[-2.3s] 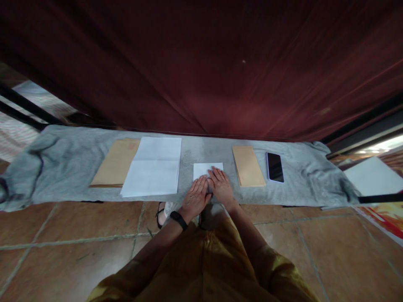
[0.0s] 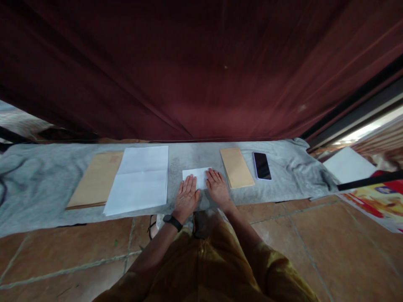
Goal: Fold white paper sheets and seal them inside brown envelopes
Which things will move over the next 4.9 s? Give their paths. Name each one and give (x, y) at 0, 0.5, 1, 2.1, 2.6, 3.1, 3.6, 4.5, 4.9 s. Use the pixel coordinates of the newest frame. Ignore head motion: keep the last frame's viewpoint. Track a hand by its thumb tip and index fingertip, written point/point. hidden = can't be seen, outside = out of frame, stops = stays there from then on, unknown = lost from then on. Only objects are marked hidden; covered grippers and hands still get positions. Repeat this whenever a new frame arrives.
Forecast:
folded white paper: (197, 179) (197, 179) (197, 179) (194, 178) (197, 167) (200, 178) stops
left hand: (198, 191)/(196, 178) (192, 188)/(188, 174) (203, 197)/(202, 184) (203, 182)/(203, 173) (184, 166)/(191, 165) (191, 183)/(188, 185) (189, 185)/(188, 185) (195, 183)/(193, 173) (195, 184)/(193, 172)
right hand: (207, 182)/(206, 173) (211, 180)/(209, 171) (216, 181)/(213, 171) (211, 177)/(205, 175) (216, 174)/(210, 176) (215, 181)/(216, 174) (196, 197)/(192, 187) (196, 198)/(193, 187) (201, 201)/(198, 190)

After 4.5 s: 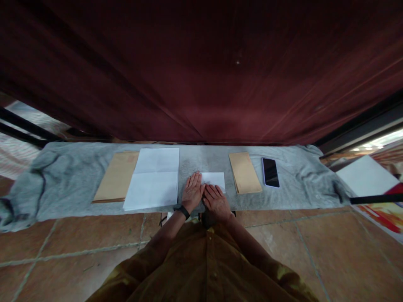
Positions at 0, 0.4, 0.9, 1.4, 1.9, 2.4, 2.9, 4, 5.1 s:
left hand: (203, 186)/(202, 175) (203, 186)/(202, 175) (209, 189)/(202, 175) (206, 188)/(201, 175) (197, 193)/(196, 181) (206, 203)/(205, 190) (204, 204)/(202, 190) (206, 209)/(204, 197) (207, 209)/(205, 195)
right hand: (205, 200)/(202, 190) (209, 204)/(206, 192) (222, 204)/(220, 192) (212, 195)/(210, 185) (209, 191)/(209, 181) (209, 191)/(209, 181) (217, 191)/(216, 181) (200, 193)/(196, 187) (199, 182)/(196, 175)

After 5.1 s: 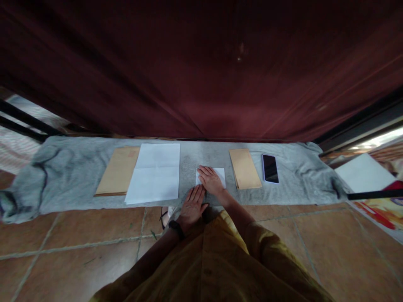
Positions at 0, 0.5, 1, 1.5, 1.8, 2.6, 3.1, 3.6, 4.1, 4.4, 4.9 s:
folded white paper: (210, 178) (210, 178) (210, 178) (210, 178) (210, 178) (210, 178) (210, 179) (209, 179) (203, 173) (205, 176) (206, 178)
left hand: (207, 204)/(205, 190) (207, 204)/(205, 190) (206, 204)/(205, 189) (205, 203)/(203, 190) (204, 199)/(204, 187) (206, 198)/(207, 186) (208, 194)/(212, 180) (208, 187)/(213, 175) (198, 172)/(201, 171) (203, 177)/(201, 176) (195, 180)/(193, 175)
right hand: (199, 178)/(196, 171) (207, 188)/(204, 180) (218, 189)/(217, 179) (222, 193)/(221, 182) (224, 189)/(223, 180) (221, 185)/(221, 185) (220, 186)/(221, 187) (226, 182)/(219, 185) (222, 182)/(218, 182) (216, 185)/(217, 183) (219, 185)/(220, 178)

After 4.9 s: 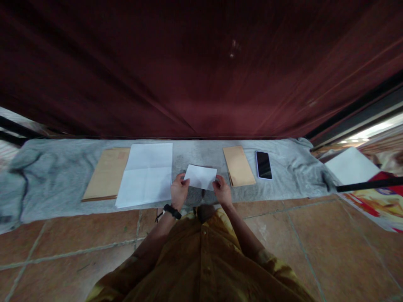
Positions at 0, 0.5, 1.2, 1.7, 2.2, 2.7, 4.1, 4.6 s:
folded white paper: (200, 177) (200, 177) (200, 177) (200, 175) (202, 179) (203, 192) (209, 179) (209, 179)
left hand: (189, 180)/(186, 174) (188, 181)/(186, 175) (188, 181)/(186, 175) (190, 176)/(187, 176) (191, 172)/(188, 173) (205, 181)/(204, 181) (185, 180)/(185, 180) (109, 188)/(93, 187)
right hand: (214, 184)/(215, 177) (204, 189)/(202, 180) (210, 187)/(211, 176) (213, 179)/(214, 169) (215, 180)/(214, 182) (214, 182)/(212, 181) (202, 189)/(199, 179) (203, 189)/(199, 179)

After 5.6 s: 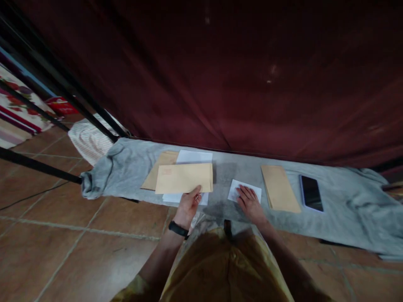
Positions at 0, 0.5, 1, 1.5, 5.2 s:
brown envelope: (184, 179) (205, 188) (209, 190) (212, 193) (217, 195)
left hand: (201, 187)/(196, 186) (220, 201)/(216, 201) unknown
right hand: (239, 199)/(236, 190) (229, 197)/(226, 195) (230, 197)/(228, 197) (235, 199)/(232, 200) unknown

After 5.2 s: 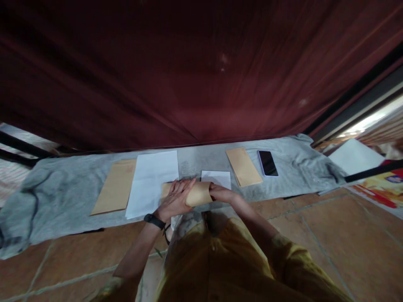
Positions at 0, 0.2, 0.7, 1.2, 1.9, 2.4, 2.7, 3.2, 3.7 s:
folded white paper: (216, 180) (216, 180) (216, 182) (215, 181) (225, 183) (217, 188) (215, 189) (212, 188) (203, 191)
brown envelope: (187, 194) (185, 192) (181, 193) (178, 194) (178, 194) (179, 196) (179, 196) (183, 195) (189, 195)
left hand: (191, 207)/(195, 180) (188, 204)/(191, 178) (185, 202)/(185, 177) (182, 204)/(182, 179) (182, 208)/(181, 179) (183, 208)/(184, 180) (184, 208)/(185, 181) (188, 208)/(189, 180) (193, 209)/(197, 181)

